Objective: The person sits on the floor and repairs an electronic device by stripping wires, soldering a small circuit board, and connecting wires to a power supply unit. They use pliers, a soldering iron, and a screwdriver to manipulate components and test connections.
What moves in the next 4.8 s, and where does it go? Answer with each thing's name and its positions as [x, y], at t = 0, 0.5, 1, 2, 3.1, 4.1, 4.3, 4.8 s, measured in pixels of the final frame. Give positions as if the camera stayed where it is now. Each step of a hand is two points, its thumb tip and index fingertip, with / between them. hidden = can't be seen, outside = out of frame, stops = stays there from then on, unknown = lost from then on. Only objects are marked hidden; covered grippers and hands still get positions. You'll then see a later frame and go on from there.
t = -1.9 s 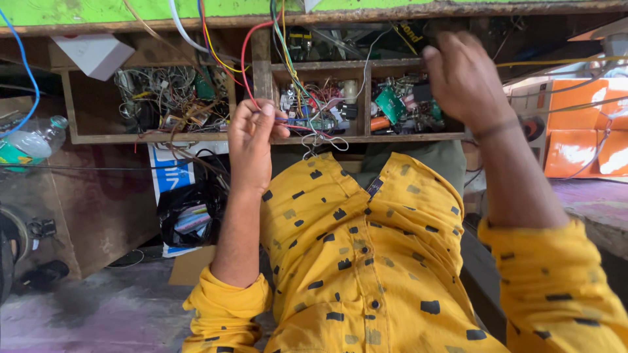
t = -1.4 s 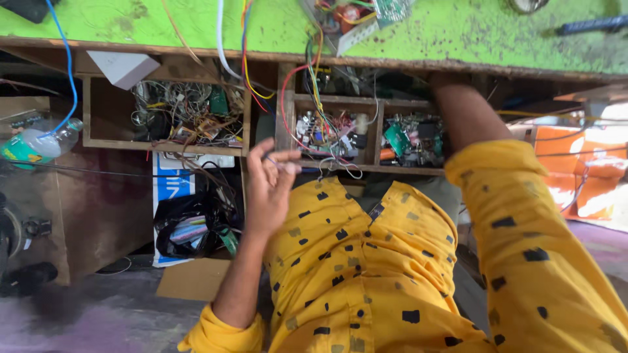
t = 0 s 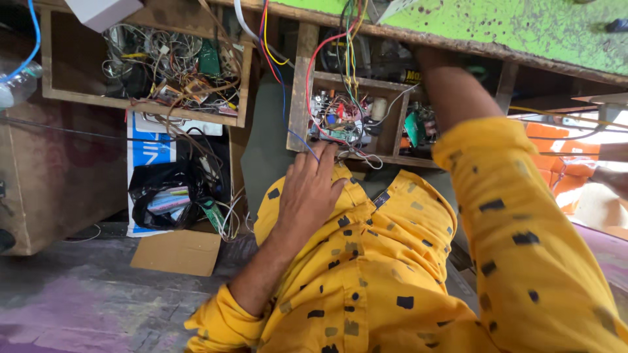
wooden drawer with compartments: [388, 120] [388, 120] [388, 120] [388, 120] [388, 120] [409, 83] hidden hidden
left hand: [346, 182]/[334, 144] [345, 188]/[336, 151] [345, 187]/[338, 150] [342, 180]/[332, 145] [329, 156]/[323, 136] [320, 150]/[317, 139] [329, 192]/[326, 164] [272, 161]/[262, 131]

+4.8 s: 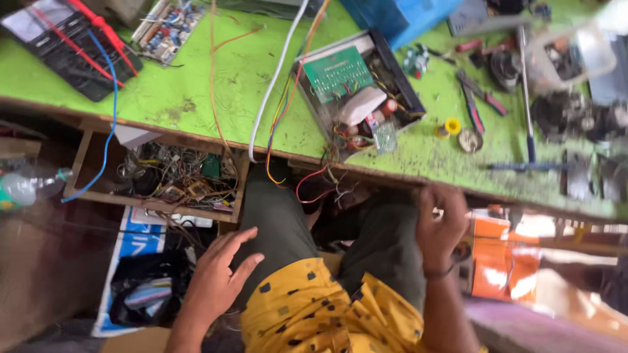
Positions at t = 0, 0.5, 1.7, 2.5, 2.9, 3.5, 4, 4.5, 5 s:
red and grey handled wire stripper: hidden hidden [473, 90] [485, 137] [465, 171] [453, 143] [429, 124] [433, 128] [437, 132]
thin yellow and black device wires: [415, 116] [418, 117] [419, 92] [440, 94] [436, 98] [443, 92] [429, 62] [425, 88] [430, 100]
left hand: [262, 255]/[255, 229] [262, 214]/[259, 189] [420, 100]/[414, 104] [441, 94]/[433, 95] [437, 99]/[429, 96] [442, 93]/[437, 99] [433, 63]/[432, 68] [432, 89]/[432, 84] [425, 83]/[423, 71]
right hand: [426, 189]/[432, 183] [433, 121]/[432, 112] [458, 111]/[483, 96] [501, 140]/[472, 148] [475, 177]/[435, 177] [453, 153]/[434, 157] [430, 113]/[460, 103] unknown

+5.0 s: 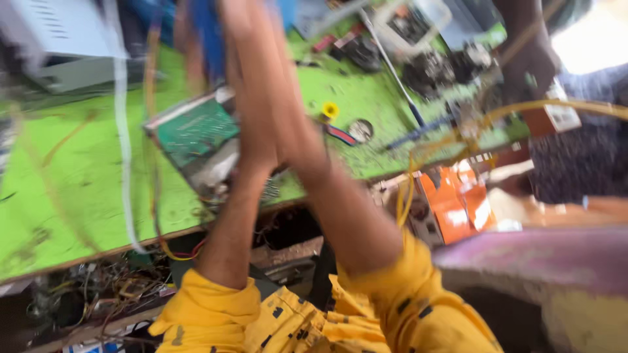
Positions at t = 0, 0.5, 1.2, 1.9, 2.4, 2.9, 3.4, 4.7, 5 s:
blue-handled cutters: hidden [360, 153] [344, 145] [339, 153] [405, 117] [386, 104] [385, 112] stops
thin yellow and black device wires: [306, 112] [314, 124] [325, 122] [324, 126] [311, 107] [311, 119] [300, 121] stops
left hand: [293, 99]/[287, 87] [315, 125]/[313, 124] [325, 127]/[324, 126] [324, 136]/[323, 131] [312, 112]/[309, 111] [311, 122]/[307, 121] [301, 124]/[298, 123] stops
right hand: [250, 97]/[258, 37] [347, 171]/[350, 148] [336, 158]/[336, 130] [330, 162]/[332, 156] [386, 126]/[409, 110] [372, 102]/[394, 87] [468, 207]/[465, 206] [438, 215]/[428, 222] [437, 214]/[428, 220]

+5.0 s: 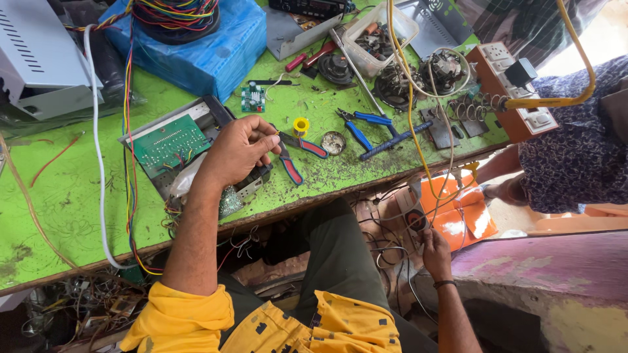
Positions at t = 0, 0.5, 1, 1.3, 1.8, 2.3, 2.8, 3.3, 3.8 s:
yellow soldering iron cord: [412, 113] [441, 114] [452, 126] [437, 120] [374, 166] [365, 138] [408, 111] [438, 92] [484, 97]
right hand: [425, 222]/[418, 230] [427, 226]/[422, 222] [436, 231]/[436, 219] [429, 232]/[423, 226] [404, 262]/[398, 249] [407, 218]/[419, 212] [424, 180]/[428, 173] [450, 161]/[452, 156] [456, 161]/[459, 156]

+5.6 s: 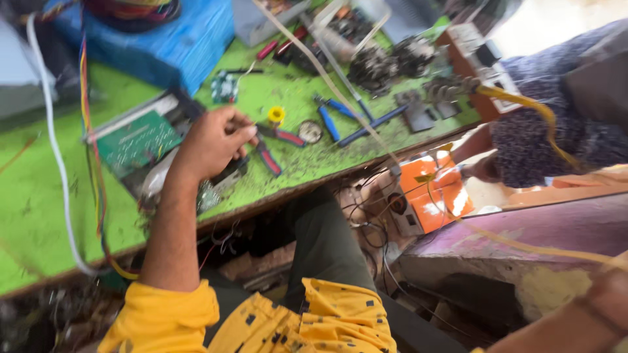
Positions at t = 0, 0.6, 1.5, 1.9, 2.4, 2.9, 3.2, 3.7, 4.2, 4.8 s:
red and grey handled wire stripper: [272, 142] [272, 142] [312, 135] [276, 148] [277, 155] [274, 158] [290, 141] [272, 153] [267, 152] [264, 151]
yellow soldering iron cord: [549, 250] [367, 146] stops
right hand: [620, 254]/[609, 248] [397, 215]/[394, 213] [317, 154]/[307, 137] [283, 166]/[282, 130] [287, 173]/[285, 145] [290, 183]/[284, 162] [292, 177]/[284, 150] [281, 177]/[281, 142] [279, 177]/[277, 139] [274, 179]/[275, 143]

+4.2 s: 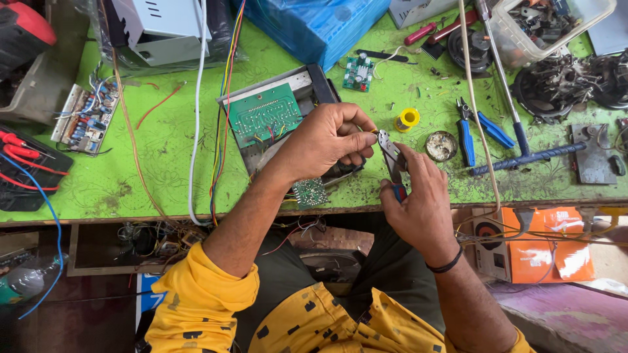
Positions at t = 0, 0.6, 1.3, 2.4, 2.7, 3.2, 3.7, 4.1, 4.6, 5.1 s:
red and grey handled wire stripper: [392, 165] [391, 164] [389, 165] [392, 162] [389, 162] [409, 168] [505, 130] [509, 140] stops
thin yellow and black device wires: [373, 132] [373, 132] [371, 133] [369, 124] [369, 125] [368, 129] [354, 131] [339, 129] [356, 135] [358, 139]
round metal flux tin: [441, 146] [441, 146] [441, 146] [441, 146] [441, 146] [441, 146] [441, 146] [441, 148] [373, 151] [364, 162]
left hand: [374, 137]/[372, 136] [372, 136]/[371, 135] [372, 138]/[369, 135] [368, 127]/[368, 133] [368, 130]/[367, 135] [368, 134]/[366, 140] [353, 138]/[350, 134] [337, 135]/[341, 132] [355, 139]/[351, 136] [356, 146]/[351, 147]
right hand: [385, 185]/[399, 144] [379, 185]/[394, 148] [384, 186]/[389, 169] [378, 181]/[387, 147] [377, 183]/[383, 160] [404, 196]/[393, 169] [485, 140]/[521, 110] [432, 167]/[451, 126] [366, 173]/[387, 128] [352, 187]/[380, 133]

